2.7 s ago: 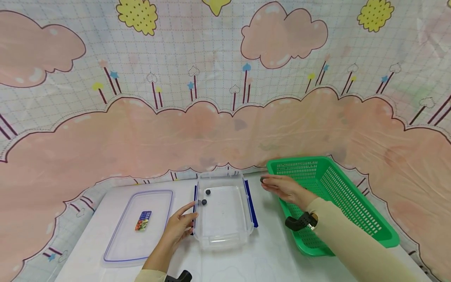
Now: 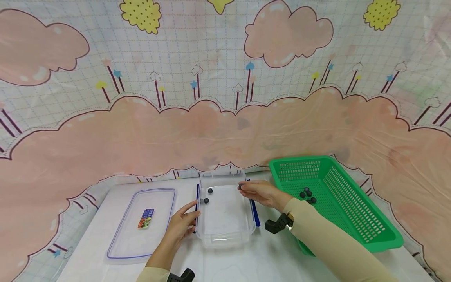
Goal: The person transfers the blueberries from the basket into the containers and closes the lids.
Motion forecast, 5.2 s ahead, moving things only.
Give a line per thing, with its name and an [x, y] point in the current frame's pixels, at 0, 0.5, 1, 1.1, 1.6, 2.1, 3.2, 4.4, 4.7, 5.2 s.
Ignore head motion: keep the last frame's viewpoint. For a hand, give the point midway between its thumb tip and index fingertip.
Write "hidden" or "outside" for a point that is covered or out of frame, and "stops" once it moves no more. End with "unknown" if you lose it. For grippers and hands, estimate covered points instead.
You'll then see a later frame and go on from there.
blueberry: [240, 187] [237, 186] [231, 185] [230, 184] [226, 185] [224, 186] [221, 194] [211, 194] stops
right hand: [236, 186] [232, 185] [226, 184] [225, 183] [221, 184] [217, 185] [216, 193] unknown

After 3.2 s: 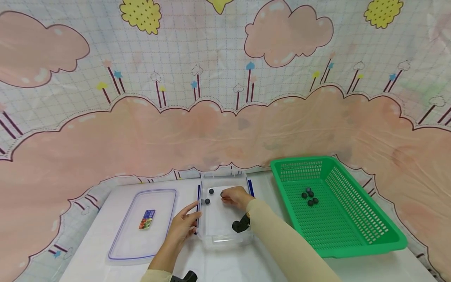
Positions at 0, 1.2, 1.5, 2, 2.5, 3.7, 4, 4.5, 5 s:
blueberry: [222, 194] [212, 195] stops
blueberry: [308, 190] [308, 190] [308, 190] [308, 190] [306, 190] [311, 184] [305, 179] [296, 176] [287, 178]

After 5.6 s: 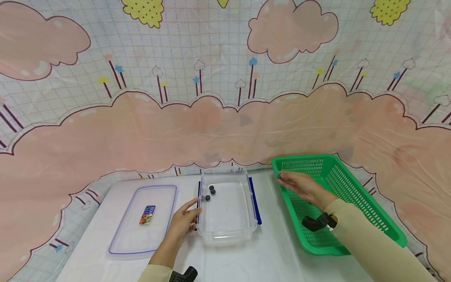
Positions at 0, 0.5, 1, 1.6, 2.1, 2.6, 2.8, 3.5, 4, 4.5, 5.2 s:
blueberry: [279, 176] [268, 179] [255, 179] [241, 181] [236, 179] [228, 178] [225, 179] [220, 187] [219, 187] stops
right hand: [275, 175] [263, 177] [251, 178] [239, 180] [232, 178] [224, 176] [221, 177] [216, 185] [215, 187] [215, 182] [283, 156]

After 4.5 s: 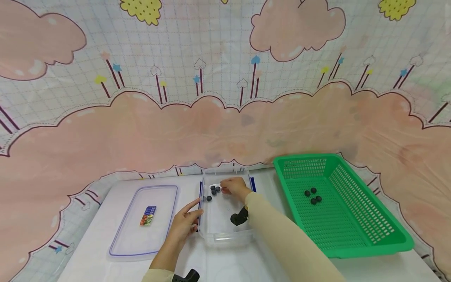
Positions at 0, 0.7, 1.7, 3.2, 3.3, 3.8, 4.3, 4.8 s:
blueberry: [313, 190] hidden [314, 192] [315, 185] [315, 185] [311, 182] [303, 178] [291, 177]
right hand: [217, 183] [286, 155] [309, 187] [310, 184] [310, 183] [306, 179] [298, 176] [286, 174]

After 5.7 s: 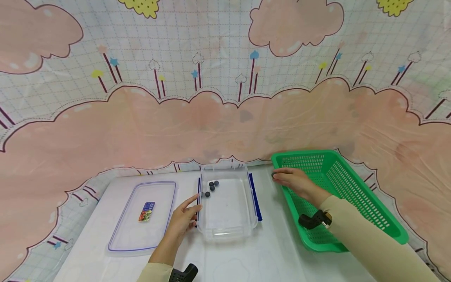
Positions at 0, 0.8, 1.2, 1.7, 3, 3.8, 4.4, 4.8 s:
blueberry: [273, 175] [262, 176] [256, 176] [245, 179] [220, 176] [221, 186] [217, 188] [217, 188]
right hand: [268, 174] [257, 174] [252, 175] [240, 177] [214, 177] [214, 185] [214, 186] [217, 176]

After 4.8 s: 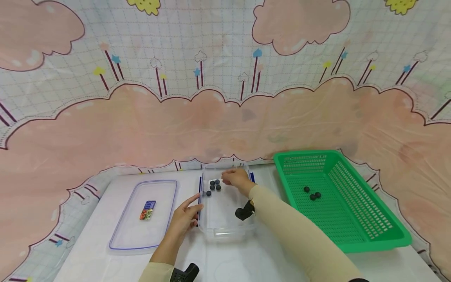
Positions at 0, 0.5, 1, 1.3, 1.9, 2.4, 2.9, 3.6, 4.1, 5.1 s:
blueberry: [318, 194] [318, 194] [318, 194] [318, 194] [319, 195] [319, 195] [320, 194] [320, 189] [316, 185] [303, 179]
right hand: [219, 175] [275, 159] [319, 181] [314, 189] [312, 192] [313, 191] [314, 189] [315, 185] [311, 182] [298, 175]

